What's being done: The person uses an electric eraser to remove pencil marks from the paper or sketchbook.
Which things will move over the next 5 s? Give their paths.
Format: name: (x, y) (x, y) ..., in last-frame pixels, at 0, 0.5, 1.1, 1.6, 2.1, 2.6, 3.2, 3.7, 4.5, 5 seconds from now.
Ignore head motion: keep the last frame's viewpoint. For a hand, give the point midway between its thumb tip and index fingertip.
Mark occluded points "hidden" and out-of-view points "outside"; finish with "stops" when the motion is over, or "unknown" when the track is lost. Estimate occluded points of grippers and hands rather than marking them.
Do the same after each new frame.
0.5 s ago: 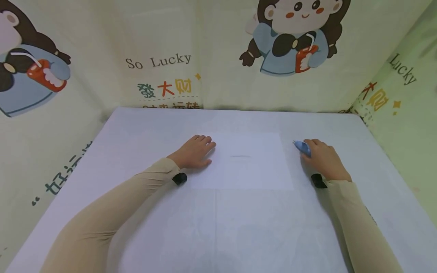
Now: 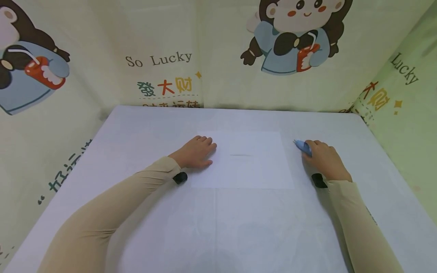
blue electric eraser: (305, 148) (306, 148) (306, 148) (306, 148) (307, 147) (300, 145) (284, 147) (274, 147) (269, 151) (265, 152)
left hand: (212, 155) (212, 156) (212, 157) (212, 157) (212, 158) (212, 158) (212, 166) stops
right hand: (309, 150) (310, 150) (310, 149) (311, 150) (311, 153) (302, 146) (286, 149) (277, 150) (272, 153) (268, 151)

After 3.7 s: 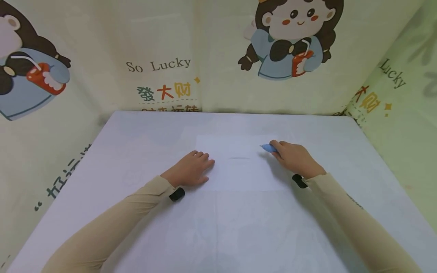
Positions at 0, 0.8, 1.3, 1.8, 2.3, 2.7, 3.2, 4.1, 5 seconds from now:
blue electric eraser: (272, 149) (267, 152) (263, 153) stops
right hand: (275, 151) (269, 154) (266, 153) (266, 155) (265, 155) (264, 154) (265, 154) stops

